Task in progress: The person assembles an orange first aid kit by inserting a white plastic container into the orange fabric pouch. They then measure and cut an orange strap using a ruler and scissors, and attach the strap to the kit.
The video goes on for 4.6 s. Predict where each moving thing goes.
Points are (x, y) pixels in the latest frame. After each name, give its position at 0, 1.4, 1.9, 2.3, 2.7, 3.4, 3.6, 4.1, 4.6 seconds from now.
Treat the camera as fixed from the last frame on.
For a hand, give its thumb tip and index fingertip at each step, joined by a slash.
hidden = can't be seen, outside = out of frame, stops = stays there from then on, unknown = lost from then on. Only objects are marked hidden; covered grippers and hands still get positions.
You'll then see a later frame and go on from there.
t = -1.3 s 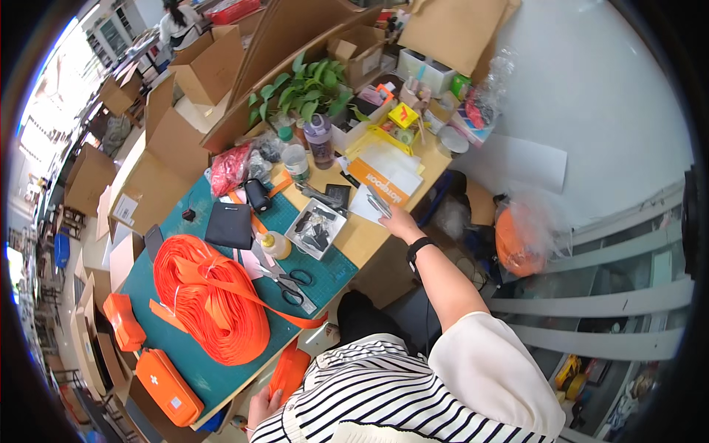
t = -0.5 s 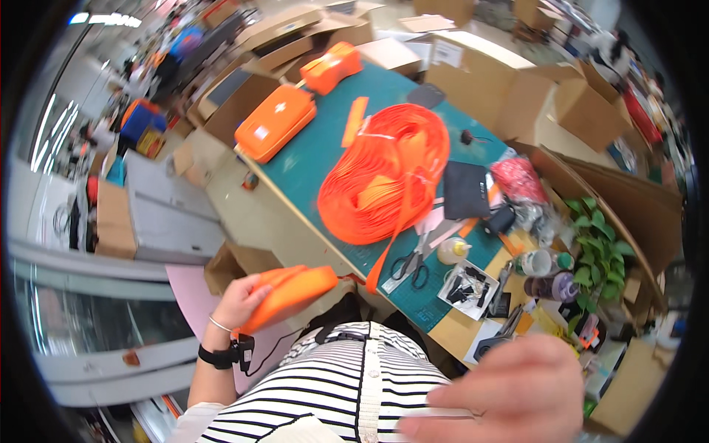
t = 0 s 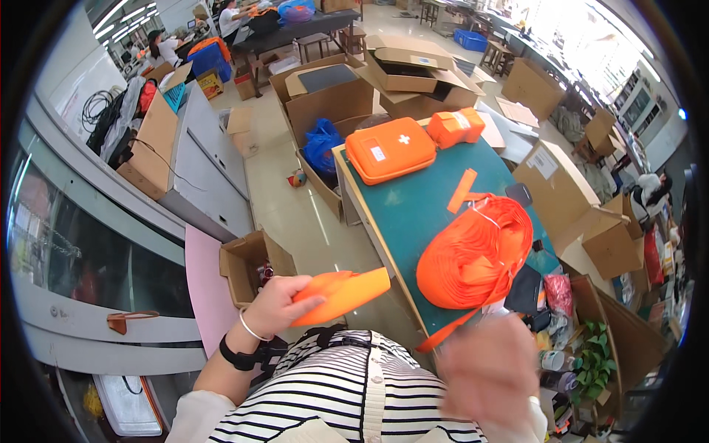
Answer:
orange case shell with white lining: (341, 297) (289, 132) (404, 97) (384, 112) (393, 128) (434, 167) (436, 165) (440, 184) (466, 189)
orange first aid kit pouch: (390, 151) (390, 151) (390, 151) (390, 151) (390, 151) (390, 151) (389, 170) (400, 139) (396, 135)
long cut orange strap: (323, 280) (433, 178) (502, 211) (396, 153) (389, 153) (424, 213) (415, 213) (420, 236) (413, 311)
left hand: (323, 300)/(323, 292) (258, 121)/(251, 127) (368, 92)/(379, 93) (371, 134)/(386, 135) (370, 147)/(384, 142) (361, 144)/(364, 135) (357, 157)/(358, 161) (367, 145)/(378, 127) (357, 139)/(370, 128)
right hand: (424, 374)/(425, 365) (448, 155)/(442, 157) (581, 196)/(579, 190) (405, 150)/(411, 149) (381, 161)/(394, 161) (465, 202)/(469, 204) (466, 205)/(465, 206) (482, 234)/(475, 226) (476, 330)/(472, 332)

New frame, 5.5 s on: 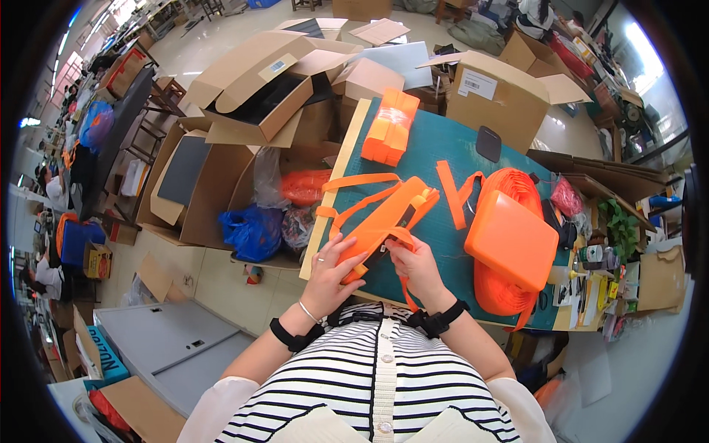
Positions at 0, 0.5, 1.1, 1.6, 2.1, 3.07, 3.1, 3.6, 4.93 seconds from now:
orange first aid kit pouch: (384, 225) (385, 229) (370, 220) (359, 226) (359, 226) (359, 226) (359, 226) (366, 228) (353, 218)
long cut orange strap: (403, 237) (426, 236) (395, 234) (374, 253) (346, 254) (370, 245) (372, 240) (474, 251) (421, 219)
left hand: (361, 285)/(364, 256) (363, 290)/(362, 250) (330, 261)/(321, 247) (353, 267)/(359, 265) (303, 230)/(306, 227) (357, 241)/(361, 237) (358, 237)/(361, 233) (352, 222)/(339, 207) (333, 233)/(310, 207)
right hand: (391, 242)/(387, 241) (412, 232)/(403, 229) (392, 240)/(386, 239) (378, 261)/(385, 246) (396, 291)/(403, 291) (373, 262)/(372, 252) (373, 256)/(370, 252) (557, 175)/(545, 169) (423, 211)/(414, 207)

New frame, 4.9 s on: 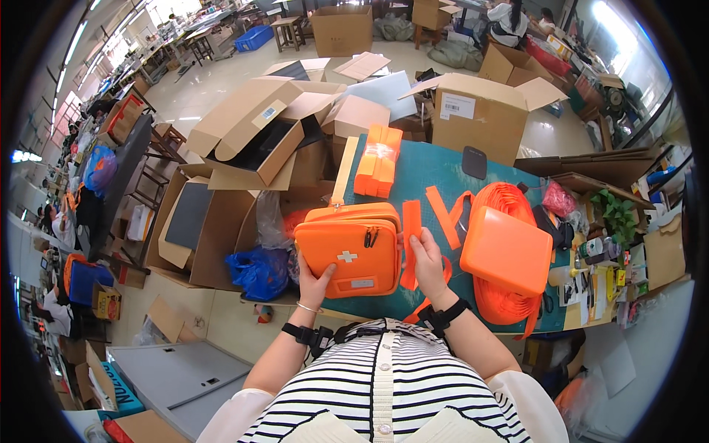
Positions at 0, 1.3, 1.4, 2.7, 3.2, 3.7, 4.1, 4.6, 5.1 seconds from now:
orange first aid kit pouch: (350, 250) (387, 268) (387, 269) (381, 262) (384, 278) (373, 280) (360, 291) stops
long cut orange strap: (412, 244) (447, 263) (447, 264) (451, 262) (448, 281) (446, 265) (400, 270) (406, 273) (407, 269)
left hand: (334, 266)/(311, 244) (364, 322)/(346, 275) (364, 321)/(346, 275) (376, 239)/(370, 238) (374, 249)/(377, 248) (372, 265)/(394, 241) (380, 261)/(411, 245) (390, 269)/(412, 253) (391, 270)/(412, 252)
right hand: (413, 236)/(405, 233) (422, 247)/(423, 256) (421, 251)/(424, 259) (454, 255)/(454, 242) (452, 239)/(447, 252) (464, 225)/(460, 223) (419, 274)/(419, 263) (416, 268)/(422, 256) (413, 269)/(423, 256)

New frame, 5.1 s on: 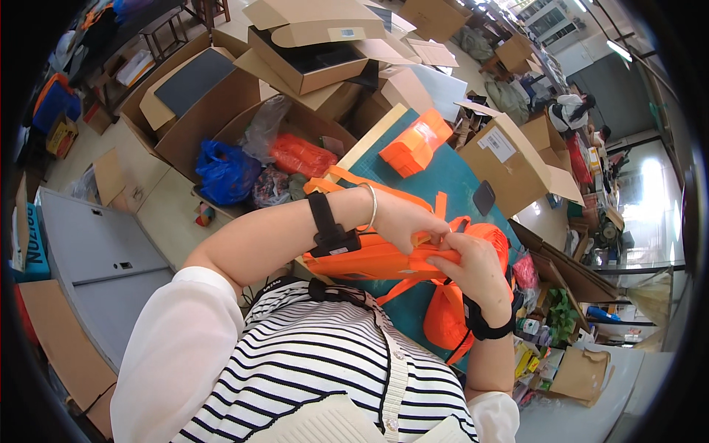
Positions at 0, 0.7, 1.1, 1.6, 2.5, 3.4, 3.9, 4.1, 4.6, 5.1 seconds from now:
orange first aid kit pouch: (371, 255) (380, 258) (387, 253) (394, 254) (392, 249) (393, 248) (388, 244) (390, 244) (381, 256) (363, 249)
long cut orange strap: (424, 258) (426, 260) (422, 255) (415, 251) (408, 246) (404, 249) (395, 244) (394, 246) (385, 255) (370, 243)
left hand: (408, 251)/(434, 246) (410, 250)/(439, 247) (393, 246)/(439, 241) (383, 247)/(416, 256) (353, 249)/(387, 253) (348, 247)/(382, 250) (355, 234)/(370, 219) (350, 238)/(369, 229) (384, 254)/(400, 243) (364, 245)/(371, 232)
right hand: (433, 262)/(446, 255) (435, 262)/(446, 252) (442, 259)/(445, 255) (432, 259)/(440, 257) (428, 268)/(429, 260) (427, 257)/(422, 251) (415, 253)/(416, 252) (419, 257)/(420, 259) (384, 260)/(391, 255) (380, 249)/(389, 235)

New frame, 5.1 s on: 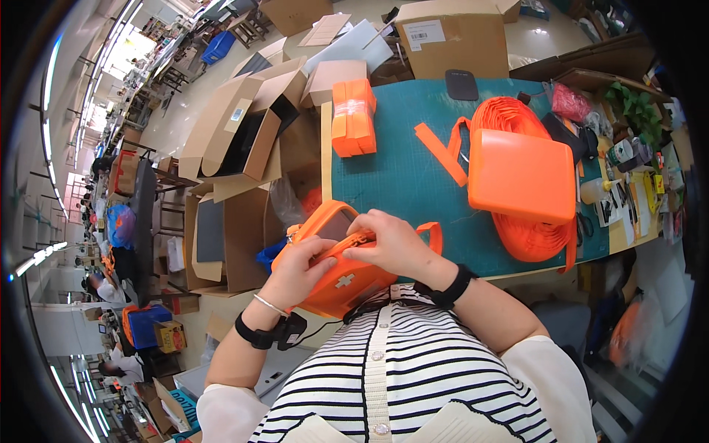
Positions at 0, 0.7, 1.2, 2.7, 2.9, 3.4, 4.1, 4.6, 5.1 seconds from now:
orange first aid kit pouch: (337, 266) (325, 255) (327, 258) (354, 246) (355, 240) (377, 222) (370, 228) (379, 225) (380, 221)
long cut orange strap: (339, 257) (332, 265) (336, 253) (359, 225) (342, 238) (344, 274) (376, 243) (381, 241) (380, 238)
left hand: (334, 263)/(335, 247) (311, 262)/(314, 243) (320, 269)/(324, 247) (324, 271)/(321, 249) (321, 266)/(321, 239) (333, 263)/(333, 250) (328, 266)/(327, 260) (326, 268)/(325, 264) (322, 266)/(321, 264)
right hand: (349, 254)/(354, 234) (367, 263)/(372, 255) (370, 234)/(374, 227) (351, 241)/(361, 216) (338, 239)/(348, 223) (338, 259)/(343, 249) (421, 223)/(426, 206) (441, 207)/(447, 202) (437, 199)/(438, 192)

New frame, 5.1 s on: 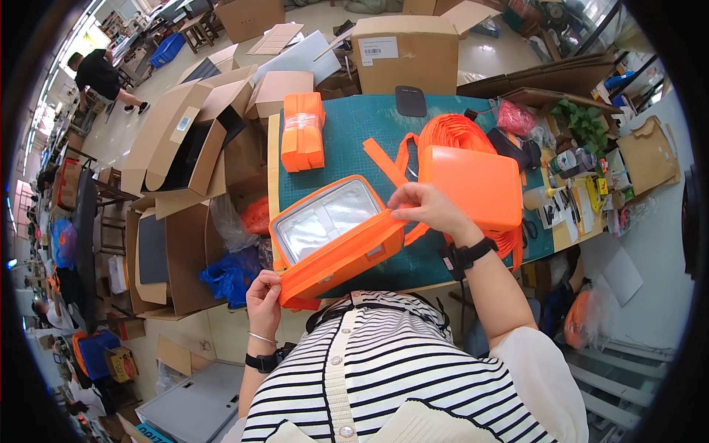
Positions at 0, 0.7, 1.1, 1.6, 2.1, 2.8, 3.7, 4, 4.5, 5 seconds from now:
orange first aid kit pouch: (337, 237) (338, 236) (337, 236) (337, 235) (339, 235) (336, 241) (272, 283) (264, 290) (224, 287) (241, 269)
long cut orange strap: (338, 254) (337, 253) (337, 251) (337, 252) (349, 231) (309, 255) (248, 245) (241, 251) (184, 209) (194, 170)
left hand: (279, 285)/(278, 283) (279, 283)/(277, 282) (278, 283)/(278, 282) (278, 284)/(276, 281) (352, 236)/(343, 227) (310, 249)/(305, 247) (162, 282)/(176, 271) (149, 281)/(165, 275) (90, 262)/(108, 250) (111, 251)/(129, 237)
right hand: (393, 214)/(393, 207) (393, 215)/(387, 208) (394, 215)/(389, 206) (387, 215)/(384, 215) (361, 226)/(361, 225) (317, 244)/(321, 241) (323, 212)/(324, 198) (331, 224)/(333, 213) (322, 226)/(295, 166) (325, 171)/(309, 119)

